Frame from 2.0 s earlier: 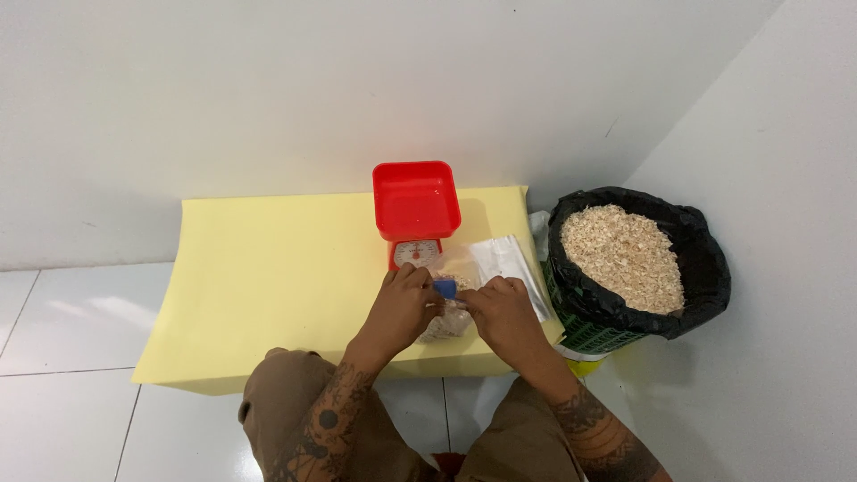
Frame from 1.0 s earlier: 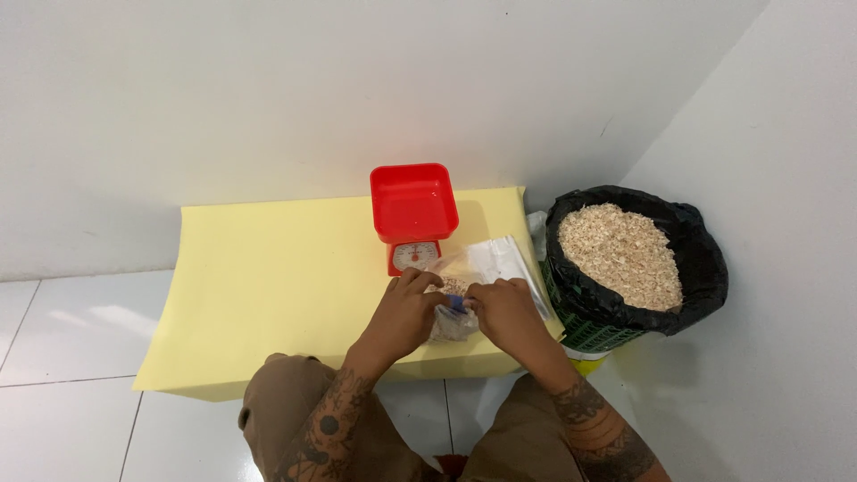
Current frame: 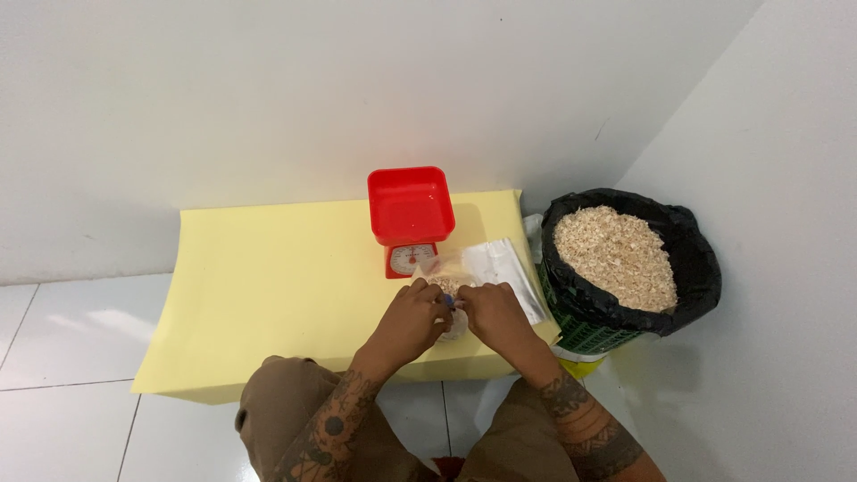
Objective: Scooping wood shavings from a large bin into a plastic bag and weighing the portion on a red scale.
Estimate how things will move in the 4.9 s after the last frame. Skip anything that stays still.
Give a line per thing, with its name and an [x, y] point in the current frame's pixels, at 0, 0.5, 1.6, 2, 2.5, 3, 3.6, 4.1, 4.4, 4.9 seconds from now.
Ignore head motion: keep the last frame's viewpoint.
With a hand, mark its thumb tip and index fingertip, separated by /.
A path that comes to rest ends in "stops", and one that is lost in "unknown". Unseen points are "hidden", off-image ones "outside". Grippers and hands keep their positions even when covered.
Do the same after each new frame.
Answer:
blue plastic scoop: [449, 301] [450, 304] [467, 301] [498, 278] [594, 252] [575, 280] [578, 271] stops
clear plastic bag of wood shavings: [446, 295] [451, 299] [459, 303] [472, 296] [484, 284] [459, 296] [459, 310] [443, 319] [455, 321] [502, 237]
left hand: [444, 330]/[443, 325] [438, 324]/[437, 316] [444, 308]/[444, 305] [458, 299]/[458, 296] [463, 292]/[461, 290] [459, 298]/[458, 294] [454, 309]/[457, 307] [447, 306]/[448, 302] [455, 305]/[450, 292] [453, 277]/[443, 247]
right hand: [463, 302]/[456, 305] [463, 305]/[455, 307] [505, 306]/[491, 302] [550, 297]/[537, 287] [624, 279]/[617, 267] [562, 302]/[578, 287] [456, 351]/[496, 299] [428, 363]/[468, 315] [441, 358]/[478, 321] [471, 278]/[531, 240]

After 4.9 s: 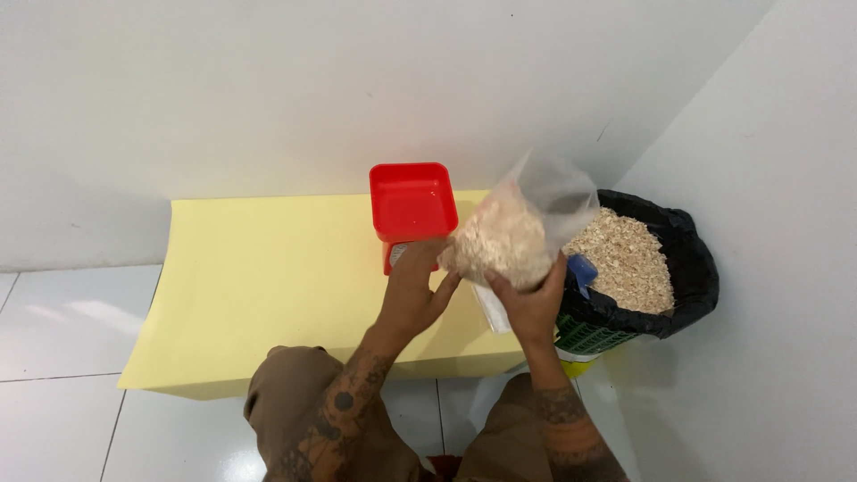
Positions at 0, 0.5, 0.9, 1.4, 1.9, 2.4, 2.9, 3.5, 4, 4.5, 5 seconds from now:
clear plastic bag of wood shavings: [516, 233] [436, 144] [414, 158] [425, 167] [428, 171] [428, 171] [428, 171] [428, 171] [428, 171] [428, 171] [412, 161]
left hand: [460, 272]/[452, 241] [408, 188]/[396, 155] [395, 201]/[385, 172] [404, 216]/[383, 183] [400, 219]/[376, 212] [379, 230]/[375, 225] [385, 229]/[390, 234] [381, 224]/[397, 235] [382, 224]/[398, 235] [420, 225]/[400, 206] [407, 219]/[375, 186]
right hand: [478, 273]/[539, 238] [445, 211]/[477, 153] [444, 219]/[452, 172] [438, 228]/[468, 180] [494, 307]/[478, 311] [488, 292]/[491, 278] [483, 301]/[490, 282] [482, 303]/[490, 285] [482, 305]/[491, 286] [484, 263]/[502, 241] [400, 216]/[447, 167]

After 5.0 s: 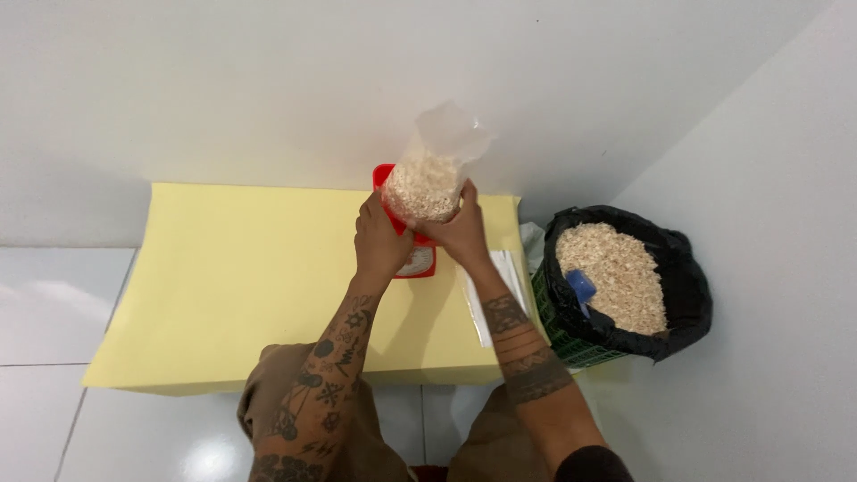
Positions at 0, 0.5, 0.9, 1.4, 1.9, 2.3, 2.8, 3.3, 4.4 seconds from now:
clear plastic bag of wood shavings: [428, 178] [457, 163] [505, 311] [456, 350] [469, 372] [469, 358] [476, 342] [465, 341] [481, 336]
left hand: [410, 229]/[380, 192] [435, 237]/[384, 197] [403, 244]/[376, 208] [453, 316]/[451, 286] [444, 320]/[442, 292] [441, 330]/[447, 302] [425, 300]/[426, 279] [427, 304]/[429, 282] [480, 363]/[481, 344]
right hand: [405, 226]/[456, 179] [430, 207]/[476, 182] [475, 331]/[507, 316] [434, 375]/[467, 338] [506, 356]/[508, 338] [492, 346]/[503, 325] [504, 330]/[517, 313] [486, 339]/[498, 323] [496, 343]/[501, 325]

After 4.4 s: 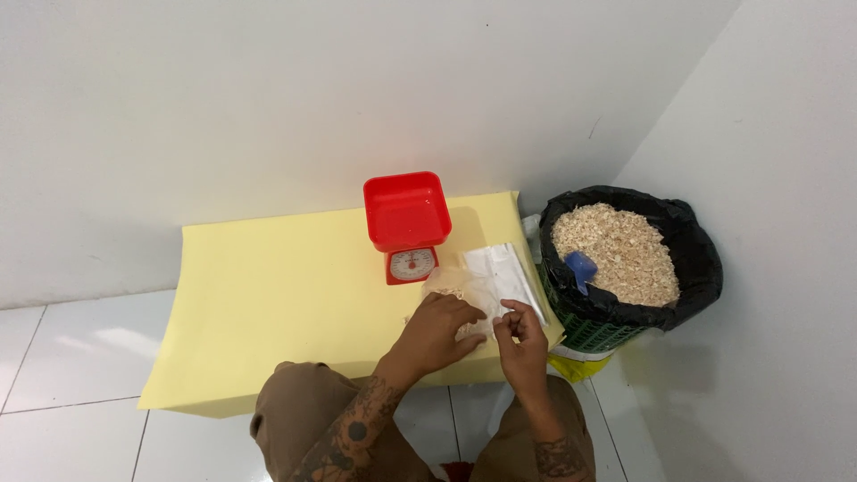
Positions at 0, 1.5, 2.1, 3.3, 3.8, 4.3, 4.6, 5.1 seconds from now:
blue plastic scoop: [580, 269] [580, 269] [580, 269] [578, 259] [575, 258] [593, 247] [609, 235] [622, 235]
left hand: [479, 341]/[479, 323] [414, 296]/[415, 292] [422, 279]/[408, 282] [446, 294]/[452, 274] [444, 295]/[451, 274] [445, 294]/[451, 275] [447, 291]/[451, 267] [445, 289]/[445, 262]
right hand: [495, 322]/[498, 304] [490, 316]/[497, 318] [553, 297]/[567, 282] [590, 268]/[585, 267] [595, 272]/[586, 265] [617, 253]/[610, 249] [634, 252]/[640, 241] [644, 252]/[641, 244]

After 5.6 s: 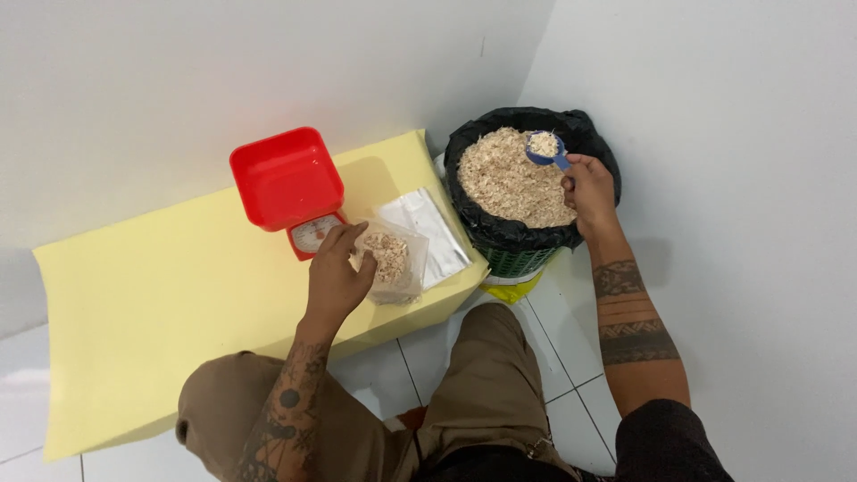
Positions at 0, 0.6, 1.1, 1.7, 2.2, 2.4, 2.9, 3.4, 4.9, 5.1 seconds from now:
blue plastic scoop: [548, 150] [513, 184] [525, 166] [546, 153] [546, 152] [550, 151] [543, 148] [417, 231] [487, 200] [489, 200]
right hand: [569, 170]/[568, 159] [528, 187]/[525, 184] [550, 171]/[542, 164] [566, 169]/[563, 158] [568, 169]/[568, 158] [569, 169]/[567, 159] [563, 171]/[561, 160] [449, 252]/[439, 233] [477, 202]/[498, 218] [474, 204]/[508, 183]

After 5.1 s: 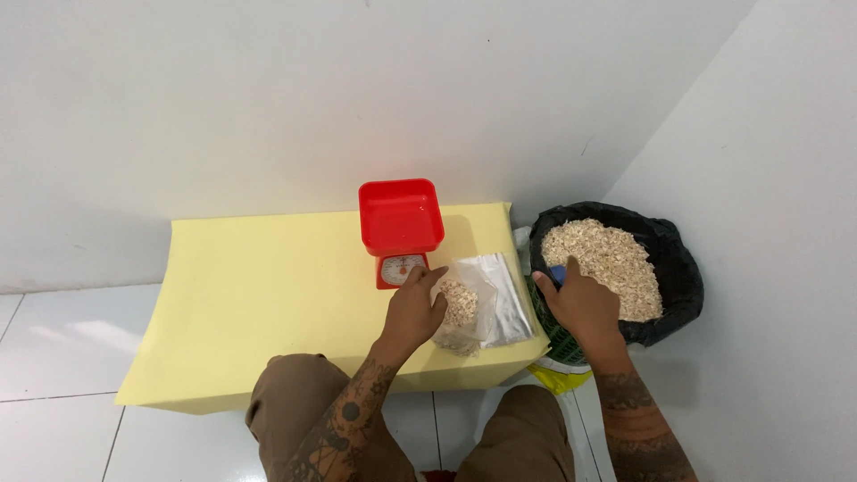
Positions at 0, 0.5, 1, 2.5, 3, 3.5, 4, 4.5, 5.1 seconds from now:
clear plastic bag of wood shavings: [461, 307] [467, 310] [456, 318] [441, 322] [436, 325] [438, 330] [434, 328] stops
left hand: [439, 300]/[444, 273] [448, 298]/[441, 280] [426, 333]/[420, 304] [447, 361]/[415, 313] [445, 345]/[419, 314] [441, 336]/[423, 312] [428, 329]/[416, 318] [437, 321]/[418, 318] [425, 324]/[415, 327]
right hand: [545, 274]/[578, 264] [459, 370]/[501, 329] [453, 349]/[471, 315] [447, 346]/[453, 310] [449, 327]/[457, 300] [443, 328]/[446, 316] [432, 329]/[441, 317] [433, 321]/[443, 316] [431, 323]/[443, 326]

